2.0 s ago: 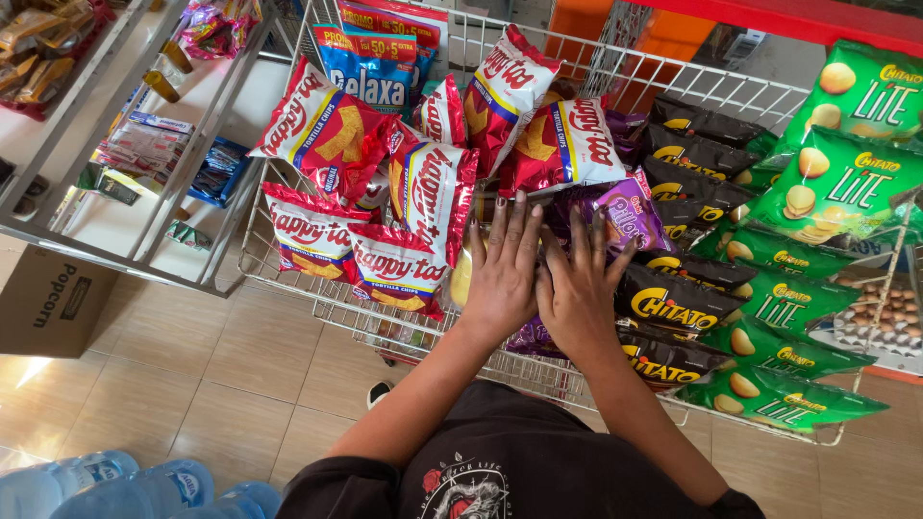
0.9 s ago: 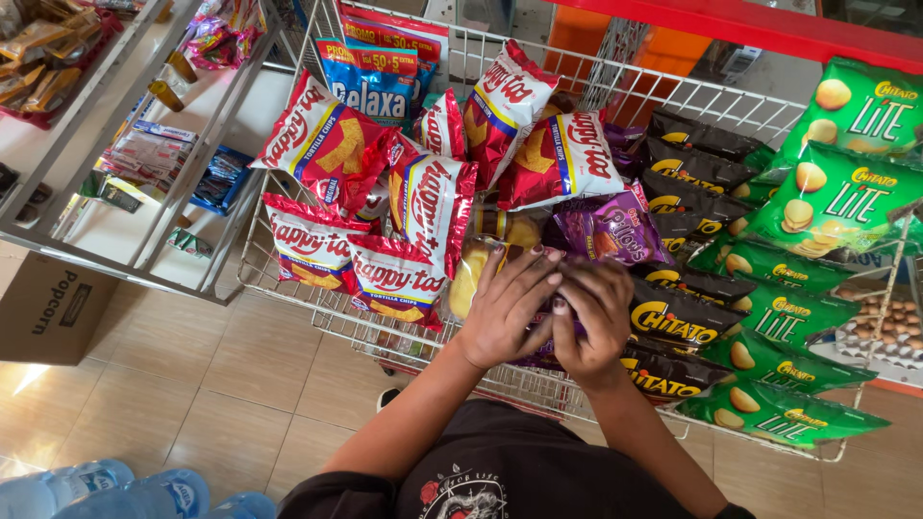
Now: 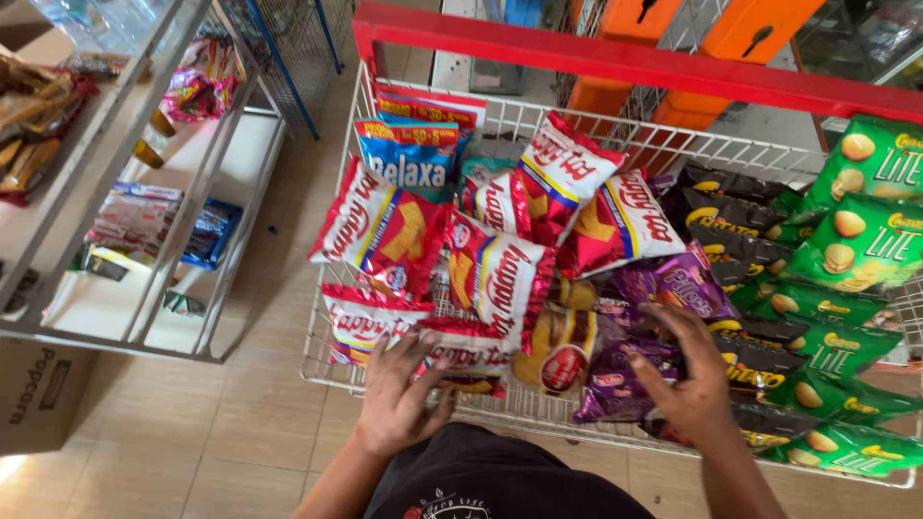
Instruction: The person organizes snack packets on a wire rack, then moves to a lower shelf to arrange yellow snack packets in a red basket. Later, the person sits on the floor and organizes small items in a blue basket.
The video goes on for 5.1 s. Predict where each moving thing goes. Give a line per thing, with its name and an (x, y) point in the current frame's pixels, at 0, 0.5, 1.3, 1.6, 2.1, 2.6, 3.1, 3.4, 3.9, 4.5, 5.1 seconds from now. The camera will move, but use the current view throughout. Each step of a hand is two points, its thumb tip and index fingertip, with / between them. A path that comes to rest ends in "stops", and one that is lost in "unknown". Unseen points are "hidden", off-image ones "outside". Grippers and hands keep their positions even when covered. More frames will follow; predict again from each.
red and white Happy Tos chip bag: (562, 170) (562, 170) (579, 95) (504, 184) (380, 354) (337, 353) (334, 351) (336, 360) (341, 360) (324, 323) (325, 327)
red and white Happy Tos chip bag: (498, 202) (498, 202) (498, 202) (498, 202) (498, 202) (510, 202) (535, 148) (506, 169) (658, 200) (596, 258) (596, 258)
left hand: (448, 385)/(441, 359) (397, 367)/(379, 327) (407, 387)/(401, 353) (385, 398)/(353, 334) (362, 377)/(355, 347) (315, 376)/(292, 350) (315, 378)/(286, 342) (311, 385)/(289, 342) (314, 385)/(296, 346) (288, 342)/(306, 318) (298, 353)/(307, 327)
right hand: (632, 354)/(653, 307) (585, 207)/(611, 153) (621, 128)/(648, 103) (559, 218)/(573, 176) (492, 253)/(481, 184) (527, 209)/(535, 186) (562, 148)/(566, 117) (512, 164)/(522, 126) (648, 163)/(630, 113) (494, 206)/(493, 159) (520, 160)/(513, 152)

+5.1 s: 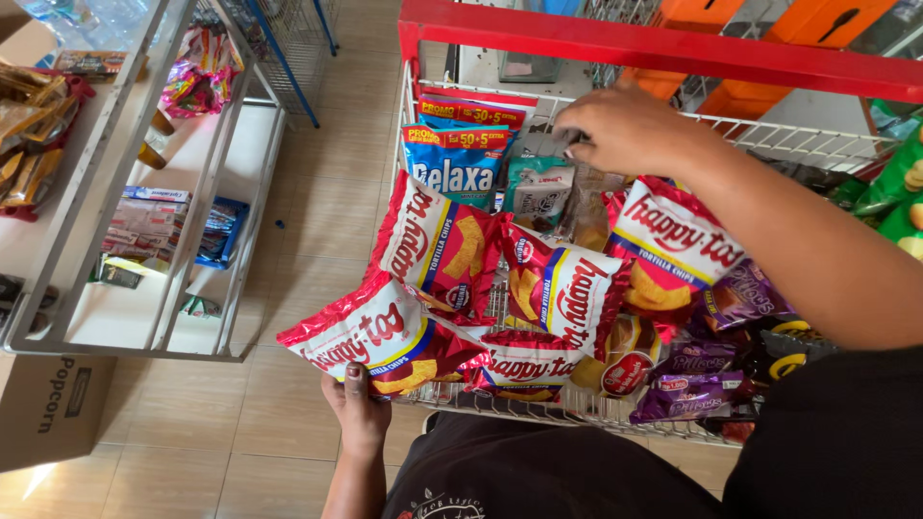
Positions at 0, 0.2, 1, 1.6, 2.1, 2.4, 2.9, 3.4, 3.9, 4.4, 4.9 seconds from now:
red and white Happy Tos chip bag: (375, 340) (377, 339) (353, 338) (464, 292) (572, 139) (527, 158) (512, 194) (513, 201) (514, 212) stops
red and white Happy Tos chip bag: (437, 245) (437, 245) (437, 245) (437, 245) (437, 245) (437, 245) (437, 245) (423, 248) (477, 138) (502, 161) (543, 169)
red and white Happy Tos chip bag: (564, 290) (564, 290) (564, 290) (564, 290) (564, 290) (564, 290) (564, 290) (564, 290) (564, 290) (532, 290) (524, 320)
teal and white Malkist cracker pack: (539, 189) (537, 189) (778, 88) (797, 182) (795, 196) stops
left hand: (353, 370)/(356, 341) (353, 367)/(352, 341) (321, 368)/(326, 326) (449, 315)/(437, 292) (415, 343)/(371, 296) (388, 349)/(353, 322) (384, 347)/(357, 323) (384, 348)/(359, 324) (441, 315)/(414, 275) (489, 274)/(460, 236) (488, 275)/(456, 241)
right hand: (572, 159)/(563, 150) (574, 167)/(566, 157) (895, 52)/(897, 38) (784, 167)/(794, 133) (607, 173)/(616, 111) (550, 178)/(555, 136) (547, 205)/(544, 176) (464, 254)/(458, 203) (505, 119)/(495, 67) (543, 148)/(520, 114) (595, 136)/(552, 121)

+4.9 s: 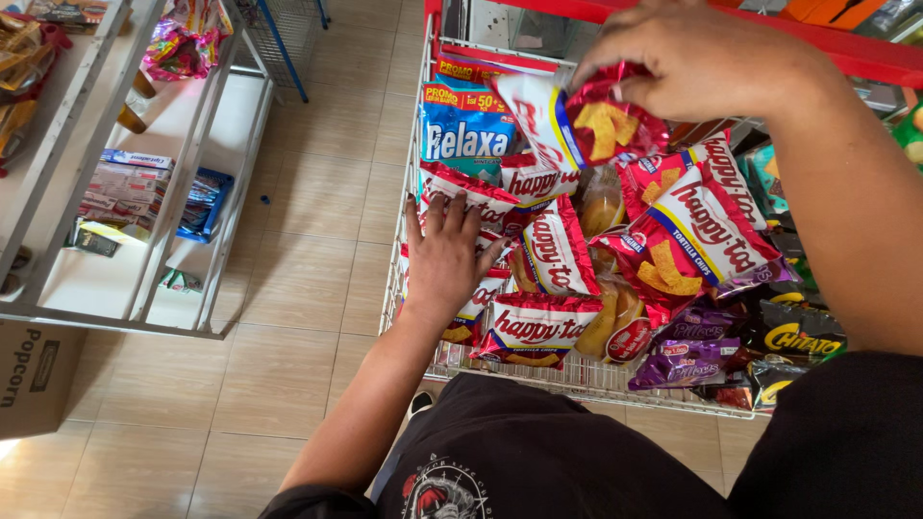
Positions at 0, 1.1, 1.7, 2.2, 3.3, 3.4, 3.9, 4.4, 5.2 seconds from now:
red and white Happy Tos chip bag: (692, 242) (692, 242) (692, 242) (692, 242) (649, 265) (581, 284) (556, 304) (540, 307) (540, 307)
red and white Happy Tos chip bag: (580, 123) (569, 143) (554, 179) (535, 185) (551, 208) stops
red and white Happy Tos chip bag: (681, 170) (681, 170) (681, 170) (681, 170) (681, 170) (681, 170) (681, 170) (689, 189) (591, 303)
red and white Happy Tos chip bag: (473, 300) (473, 300) (473, 300) (473, 300) (473, 300) (473, 300) (470, 298) (447, 293) (436, 290)
red and white Happy Tos chip bag: (537, 329) (537, 329) (537, 329) (537, 329) (564, 359) (563, 358) (551, 360) (535, 354) (535, 354)
left hand: (502, 241)/(471, 207) (531, 259)/(538, 252) (506, 246)/(518, 234) (523, 242)/(525, 224) (531, 364)/(538, 350) (528, 366)/(535, 354) (506, 375)/(518, 361) (489, 365)/(500, 336) (468, 348)/(463, 302)
right hand: (624, 97)/(581, 82) (600, 161)/(618, 134) (595, 221)/(603, 217) (571, 236)/(545, 178) (683, 285)/(695, 248) (627, 301)/(627, 268) (591, 310)/(562, 290) (695, 204)/(745, 173) (654, 335)/(671, 289)

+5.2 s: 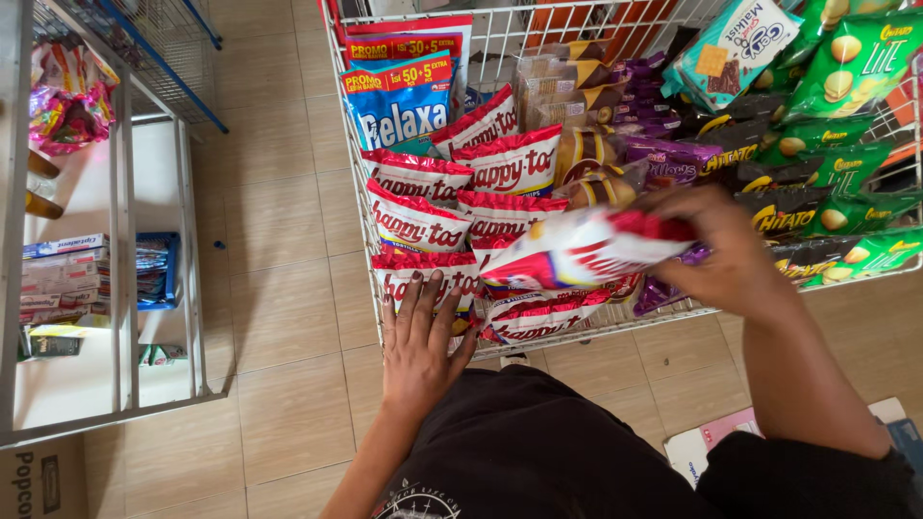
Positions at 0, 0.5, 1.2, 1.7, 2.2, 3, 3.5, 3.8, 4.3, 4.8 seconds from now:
red and white Happy Tos chip bag: (584, 248) (557, 207) (428, 224) (413, 264) (448, 262) stops
red and white Happy Tos chip bag: (424, 284) (429, 286) (453, 312) (450, 319) (454, 308) (450, 321) stops
teal and white Malkist cracker pack: (733, 52) (733, 52) (733, 52) (733, 52) (733, 52) (733, 52) (733, 52) (700, 55) (671, 81) (678, 76)
left hand: (473, 328)/(454, 286) (477, 320)/(447, 280) (462, 319)/(432, 293) (451, 314)/(420, 281) (445, 293)/(414, 254) (600, 291)/(581, 239) (556, 344)/(555, 326) (548, 397)/(547, 381) (553, 318)/(544, 282) (508, 130)/(463, 115)
right hand: (648, 259)/(653, 209) (605, 238)/(617, 178) (486, 247)/(488, 194) (442, 259)/(419, 240) (654, 182)/(663, 120) (707, 294)/(685, 276) (759, 193)/(785, 109) (712, 68)/(758, 18) (700, 51)/(709, 15) (691, 77)/(716, 22)

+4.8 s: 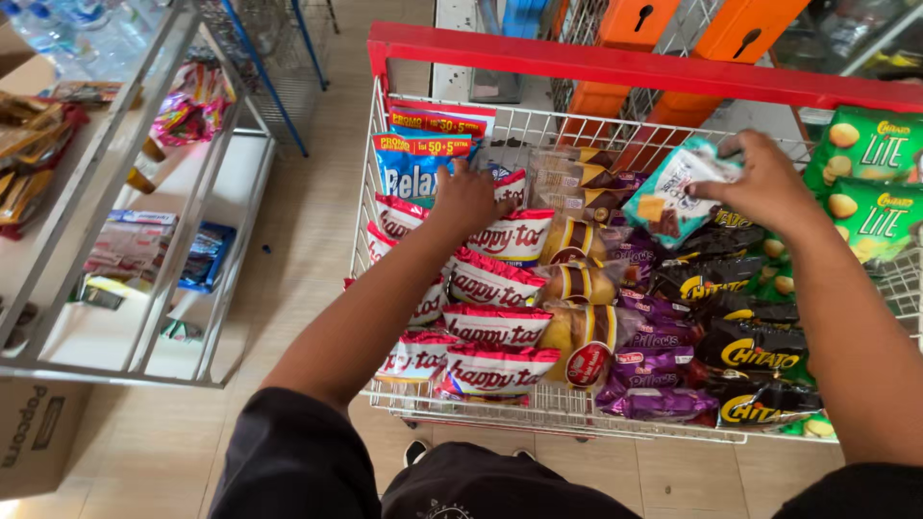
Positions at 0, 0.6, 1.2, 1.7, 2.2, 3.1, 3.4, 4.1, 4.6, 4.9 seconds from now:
teal and white Malkist cracker pack: (681, 192) (504, 181) hidden hidden hidden hidden hidden hidden hidden hidden
left hand: (517, 205)/(482, 183) (532, 271)/(518, 209) (361, 396)/(306, 352) outside outside outside outside outside outside outside
right hand: (692, 195)/(724, 153) (545, 200)/(531, 181) (372, 371)/(302, 353) (286, 502)/(242, 504) outside outside outside outside outside outside

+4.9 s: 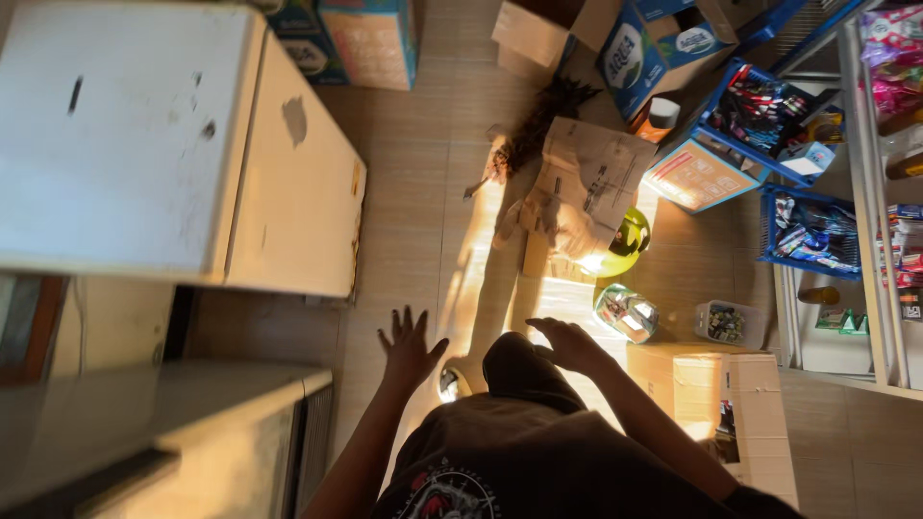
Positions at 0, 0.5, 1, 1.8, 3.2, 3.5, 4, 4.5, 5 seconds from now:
brown feather duster: (531, 133) (531, 133) (531, 133) (529, 141) (522, 73) (537, 24) (575, 11) (594, 109) (792, 398)
flattened cardboard sheet: (588, 187) (588, 187) (588, 187) (598, 185) (611, 190) stops
left hand: (447, 342)/(422, 310) (474, 199)/(458, 178) (497, 141)/(493, 124) (497, 182)/(488, 176) (516, 125)/(513, 122) (532, 73)/(535, 57) (525, 77)/(573, 34) (522, 156)/(546, 130) (575, 311)/(610, 293)
right hand: (533, 350)/(529, 321) (514, 170)/(523, 157) (557, 142)/(580, 144) (635, 226)/(636, 228) (523, 119)/(524, 122) (531, 82)/(538, 89) (525, 93)/(534, 106) (559, 210)/(558, 218) (642, 406)/(649, 401)

